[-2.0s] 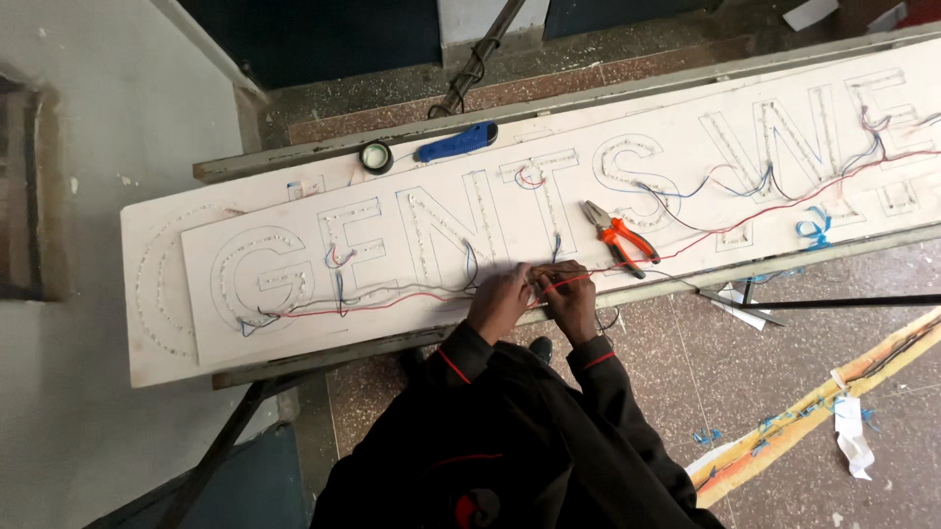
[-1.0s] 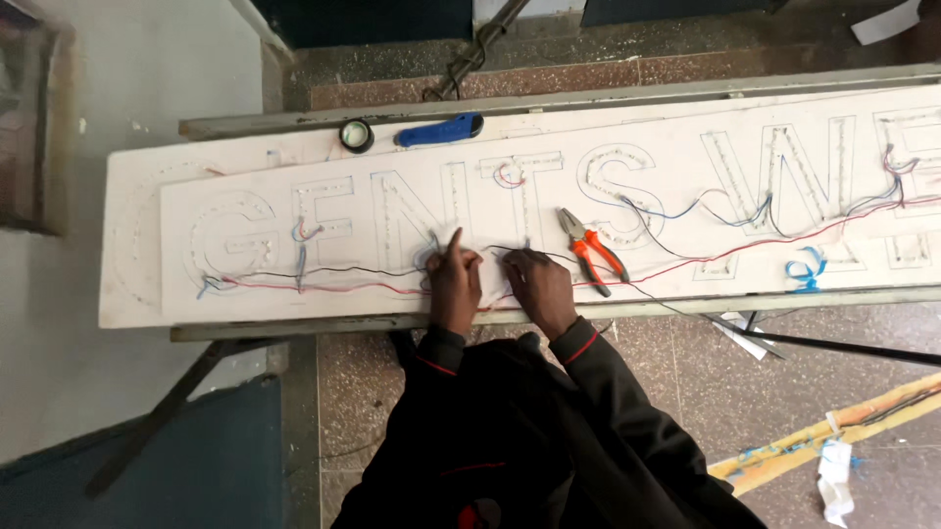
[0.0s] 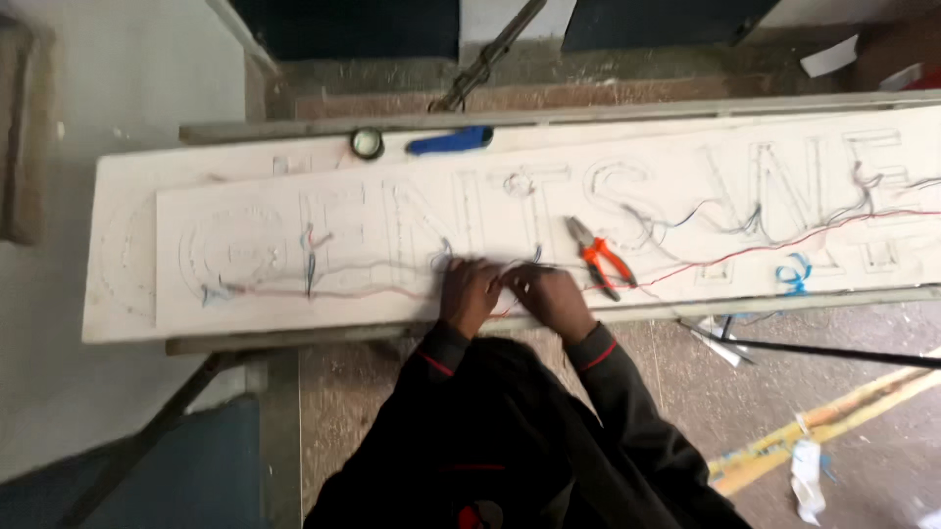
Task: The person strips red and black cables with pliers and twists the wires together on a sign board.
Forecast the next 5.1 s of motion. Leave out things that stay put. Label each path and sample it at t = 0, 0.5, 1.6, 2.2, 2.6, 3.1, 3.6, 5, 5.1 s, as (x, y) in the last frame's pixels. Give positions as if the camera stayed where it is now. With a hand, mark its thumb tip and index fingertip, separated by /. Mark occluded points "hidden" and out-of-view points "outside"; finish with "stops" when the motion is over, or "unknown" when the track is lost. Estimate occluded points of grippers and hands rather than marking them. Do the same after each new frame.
right hand: (509, 283)/(508, 279) (504, 279)/(502, 277) (507, 259)/(509, 257) (506, 266)/(508, 266) (512, 258)/(510, 257) (503, 291)/(505, 278) (510, 288)/(508, 292) stops

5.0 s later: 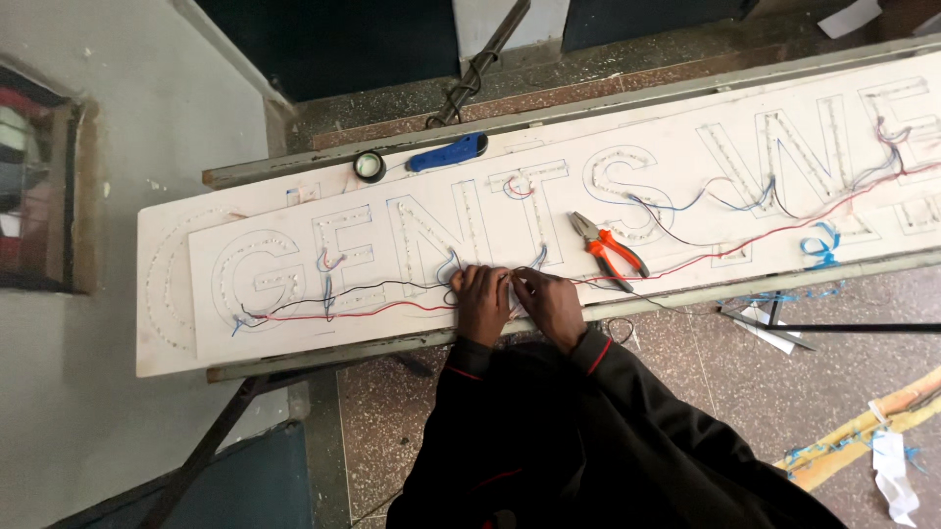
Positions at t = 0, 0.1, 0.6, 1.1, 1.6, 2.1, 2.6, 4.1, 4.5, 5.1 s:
right hand: (514, 282)/(514, 275) (511, 285)/(513, 281) (513, 268)/(519, 269) (514, 283)/(517, 283) (512, 283)/(515, 283) (516, 272)/(515, 271) (516, 266)/(517, 264) (517, 262)/(516, 261) (519, 279)/(519, 276) (508, 274)/(511, 273)

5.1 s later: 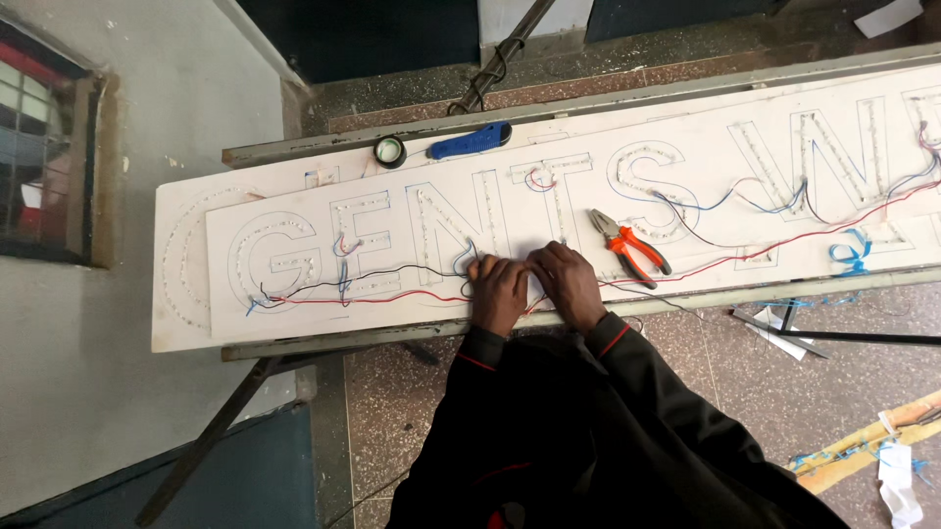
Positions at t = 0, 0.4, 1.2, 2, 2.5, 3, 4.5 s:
right hand: (527, 265)/(531, 265) (530, 245)/(529, 241) (528, 275)/(528, 255) (532, 271)/(529, 263) stops

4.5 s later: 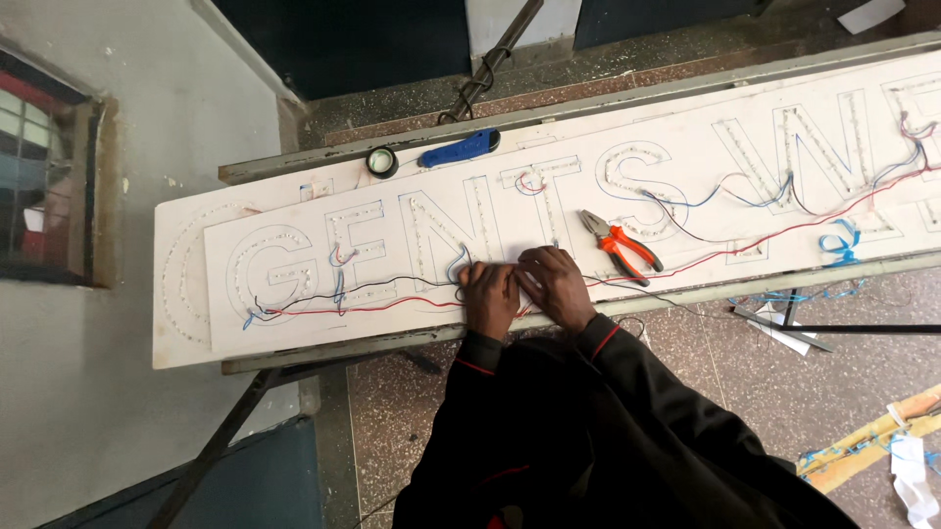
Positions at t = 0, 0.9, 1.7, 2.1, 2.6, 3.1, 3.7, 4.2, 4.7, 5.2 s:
black cable: (516, 266) (518, 268) (518, 267) (519, 265) (531, 263) (534, 262) (535, 267) (523, 264) stops
red cable: (523, 310) (523, 310) (523, 310) (523, 310) (523, 310) (523, 310) (523, 310) (523, 310) (540, 292) (536, 287)
left hand: (515, 273)/(516, 270) (517, 272)/(519, 268) (519, 275)/(520, 270) (521, 272)/(518, 272) (521, 275)/(519, 271) (523, 271)/(521, 272) (523, 271)/(518, 270) (518, 295)/(516, 274) (534, 307)/(531, 304) (532, 288)/(538, 275)
right hand: (517, 271)/(520, 272) (525, 266)/(528, 263) (534, 273)/(526, 262) (529, 270)/(529, 272) (533, 270)/(530, 271) (526, 263)/(529, 264) (527, 273)/(528, 266) (547, 251)/(550, 248) (550, 305)/(549, 290) (544, 311)/(540, 307)

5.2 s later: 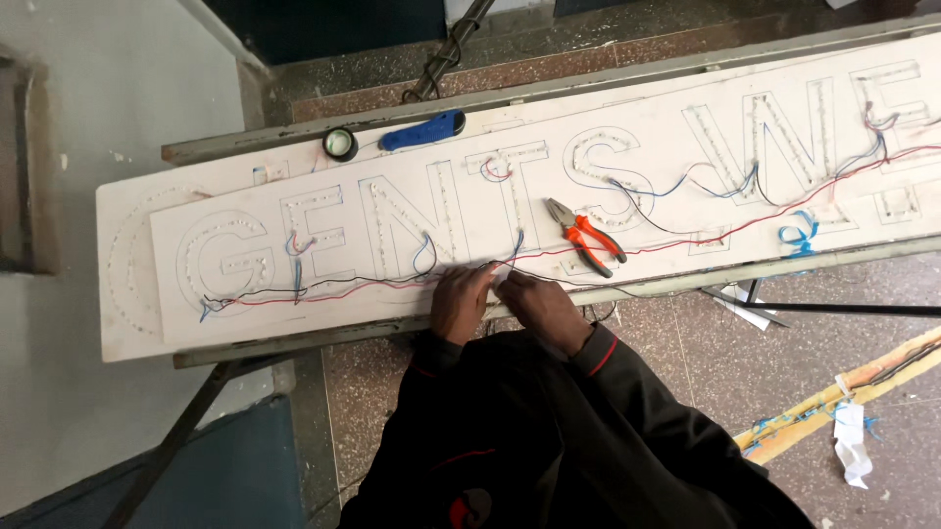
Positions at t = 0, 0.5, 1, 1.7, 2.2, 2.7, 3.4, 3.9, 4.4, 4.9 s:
left hand: (492, 279)/(499, 264) (490, 296)/(488, 280) (485, 288)/(491, 282) (495, 292)/(493, 279) (500, 280)/(488, 280) stops
right hand: (505, 300)/(502, 296) (506, 299)/(496, 288) (502, 299)/(496, 285) (491, 286)/(494, 282) (495, 275)/(496, 272) (493, 274)/(498, 272) (492, 265)/(493, 265) (502, 289)/(501, 280) (489, 282)/(498, 286) (493, 265)/(495, 263)

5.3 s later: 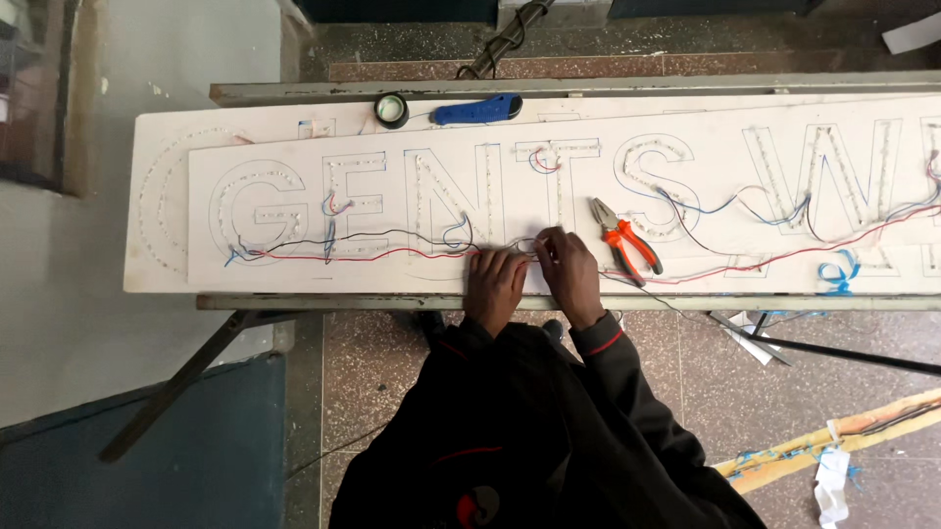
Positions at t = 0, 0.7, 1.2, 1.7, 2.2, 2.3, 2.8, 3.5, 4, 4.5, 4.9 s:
right hand: (536, 247)/(542, 243) (529, 278)/(534, 277) (530, 277)/(535, 265) (533, 254)/(535, 261) (544, 246)/(545, 245) (552, 250)/(555, 247) (530, 277)/(533, 264) (532, 278)/(527, 261) (534, 279)/(533, 267) (526, 277)/(532, 276) (533, 276)/(534, 262)

